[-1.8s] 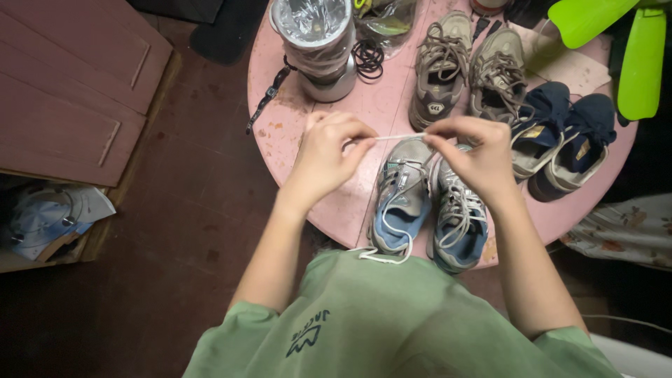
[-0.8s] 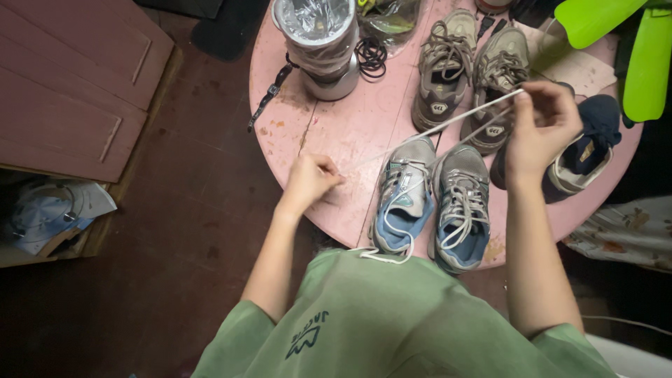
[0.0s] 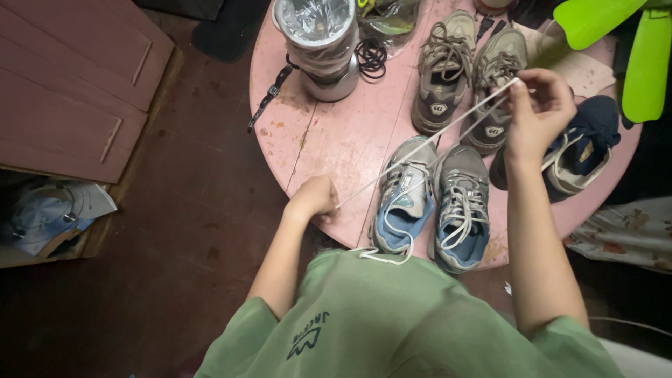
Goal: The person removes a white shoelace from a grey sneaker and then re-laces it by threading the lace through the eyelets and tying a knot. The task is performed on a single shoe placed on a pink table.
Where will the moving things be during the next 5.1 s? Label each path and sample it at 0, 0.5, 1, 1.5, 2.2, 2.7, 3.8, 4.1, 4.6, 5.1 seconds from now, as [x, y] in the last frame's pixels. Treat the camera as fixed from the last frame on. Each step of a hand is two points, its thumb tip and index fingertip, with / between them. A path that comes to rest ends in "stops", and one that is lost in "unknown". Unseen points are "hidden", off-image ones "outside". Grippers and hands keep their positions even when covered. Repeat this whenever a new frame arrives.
white shoelace: [430, 140] [411, 106] [389, 150] [395, 158] [415, 174] [420, 179] [420, 204] [430, 212] [407, 187] [405, 184]
left hand: [329, 212]/[332, 210] [371, 156]/[374, 154] [394, 163]/[390, 158] [396, 167]/[393, 163] [401, 182]/[388, 161] [402, 182]/[388, 172] [398, 182]/[390, 180] [398, 179]/[390, 181] [402, 165]/[399, 162] [400, 165]/[400, 158]
right hand: [516, 80]/[525, 76] [427, 148]/[448, 117] [402, 178]/[404, 168] [401, 172]/[404, 162] [458, 181]/[460, 180] [562, 205]/[562, 205] [469, 262]/[461, 260] [493, 296]/[490, 292] [417, 189]/[422, 187] [409, 186]/[415, 184]

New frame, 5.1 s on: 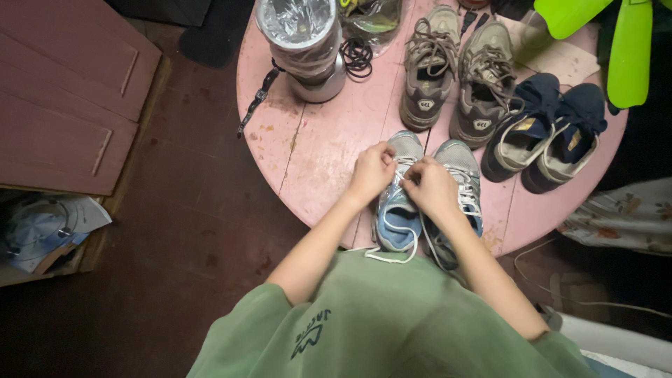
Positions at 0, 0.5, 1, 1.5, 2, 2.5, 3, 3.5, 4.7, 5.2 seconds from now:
white shoelace: [399, 182] [398, 183] [401, 188] [402, 185] [401, 187] [403, 191] [409, 202] [413, 207] [434, 159] [402, 167]
left hand: [393, 163]/[392, 156] [392, 167]/[388, 161] [396, 180]/[389, 166] [390, 191]/[386, 175] [386, 196]/[398, 171] [394, 196]/[404, 186] [408, 223]/[412, 209] [452, 269]/[452, 253] [392, 147]/[396, 155] [387, 156]/[386, 162]
right hand: [402, 184]/[409, 181] [405, 187]/[412, 186] [401, 209]/[407, 206] [420, 194]/[420, 179] [410, 195]/[407, 186] [410, 203]/[407, 195] [414, 217]/[410, 214] [409, 192]/[401, 201] [530, 192]/[522, 203] [436, 178]/[431, 154]

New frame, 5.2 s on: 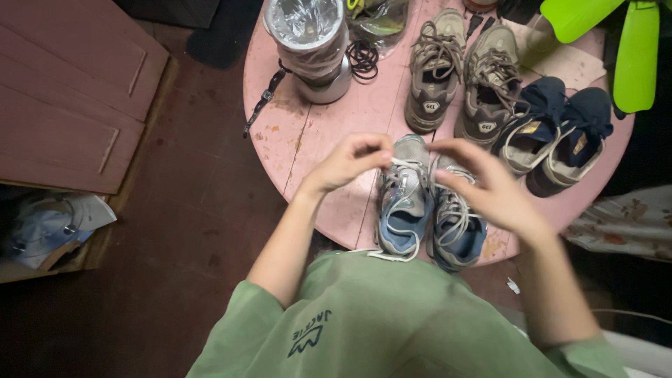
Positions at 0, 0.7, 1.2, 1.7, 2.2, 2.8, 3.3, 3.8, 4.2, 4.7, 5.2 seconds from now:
white shoelace: [404, 168] [408, 167] [418, 161] [417, 156] [408, 148] [419, 181] [406, 179] [404, 177] [404, 178] [403, 180] [415, 175]
left hand: [390, 157]/[388, 163] [373, 149]/[372, 157] [359, 142]/[359, 152] [330, 138]/[331, 143] [420, 153]/[419, 154] [418, 180]/[423, 177] [400, 174]/[399, 174] [393, 174]/[389, 175] [400, 174]/[397, 174] [398, 175]/[398, 176] [405, 194]/[380, 150]
right hand: [438, 179]/[433, 155] [466, 190]/[461, 198] [516, 194]/[507, 198] [555, 181]/[548, 187] [426, 145]/[426, 144] [406, 198]/[400, 204] [416, 189]/[400, 188] [415, 190]/[399, 185] [403, 201]/[395, 202] [413, 181]/[413, 175] [455, 164]/[457, 161]

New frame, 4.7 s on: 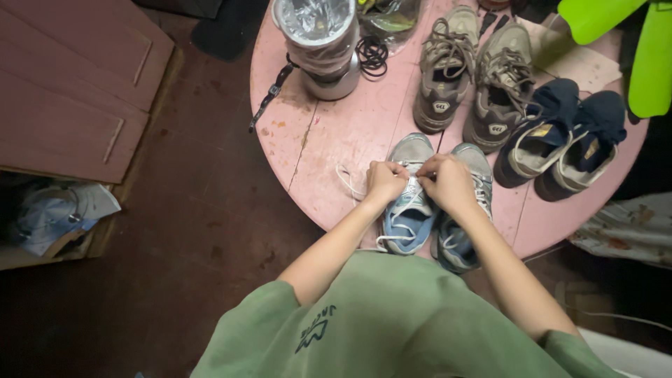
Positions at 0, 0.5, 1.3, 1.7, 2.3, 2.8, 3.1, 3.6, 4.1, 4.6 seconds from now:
grey and blue sneaker: [410, 195] [413, 195] [410, 194] [406, 190] [407, 192] [406, 190] [403, 191] [400, 190] [397, 190] [396, 194]
white shoelace: [411, 180] [423, 175] [418, 179] [431, 176] [411, 181] [411, 176] [413, 179] [404, 178] stops
left hand: [405, 174]/[406, 175] [412, 194]/[389, 149] [398, 195]/[372, 155] [391, 196]/[369, 156] [395, 219]/[411, 199] [396, 196]/[408, 185] [405, 201]/[413, 195] [380, 197]/[384, 171] [386, 196]/[404, 180] [382, 200]/[394, 187]
right hand: [421, 181]/[421, 175] [465, 165]/[467, 162] [426, 182]/[427, 175] [539, 186]/[536, 177] [420, 182]/[423, 174] [421, 177]/[422, 179] [420, 174]/[421, 175] [421, 171]/[425, 172] [415, 171]/[418, 169] [428, 184]/[432, 183]

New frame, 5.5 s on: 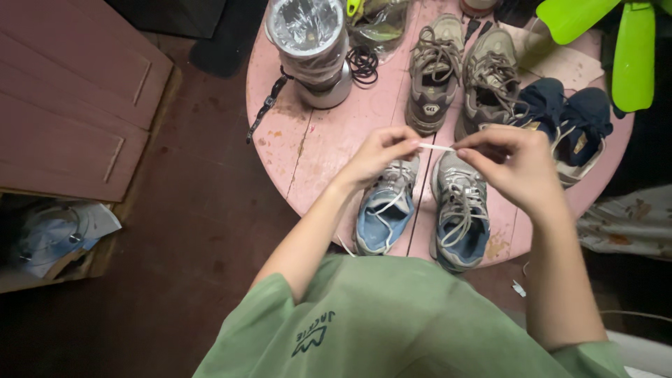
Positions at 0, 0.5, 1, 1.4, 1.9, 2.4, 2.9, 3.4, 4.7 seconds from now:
white shoelace: [430, 147] [408, 143] [421, 144] [434, 138] [425, 163] [379, 192] stops
left hand: [415, 144]/[419, 149] [348, 132]/[354, 137] [364, 137]/[353, 126] [424, 138]/[426, 136] [412, 129]/[417, 126] [387, 105]/[393, 96] [406, 178]/[408, 173] [406, 178]/[408, 173] [398, 175]/[403, 174]
right hand: [462, 153]/[461, 146] [494, 158]/[493, 152] [507, 149]/[500, 137] [464, 144]/[463, 134] [437, 140]/[439, 133] [407, 191]/[415, 192] [408, 193]/[410, 186] stops

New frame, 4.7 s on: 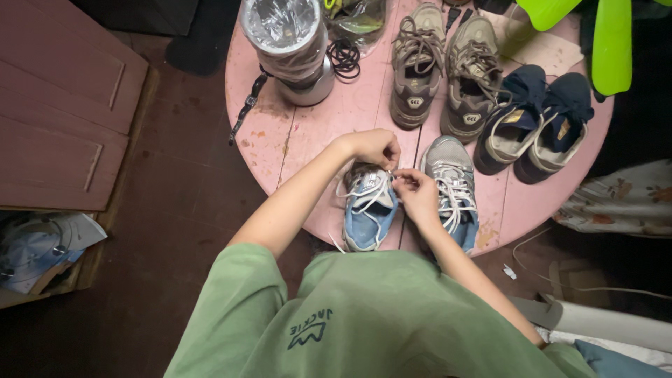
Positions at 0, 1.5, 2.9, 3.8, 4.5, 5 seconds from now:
left hand: [387, 170]/[391, 168] [386, 172]/[391, 171] [387, 171]/[390, 170] [386, 171]/[391, 169] [386, 172]/[389, 171] [380, 134]/[381, 130]

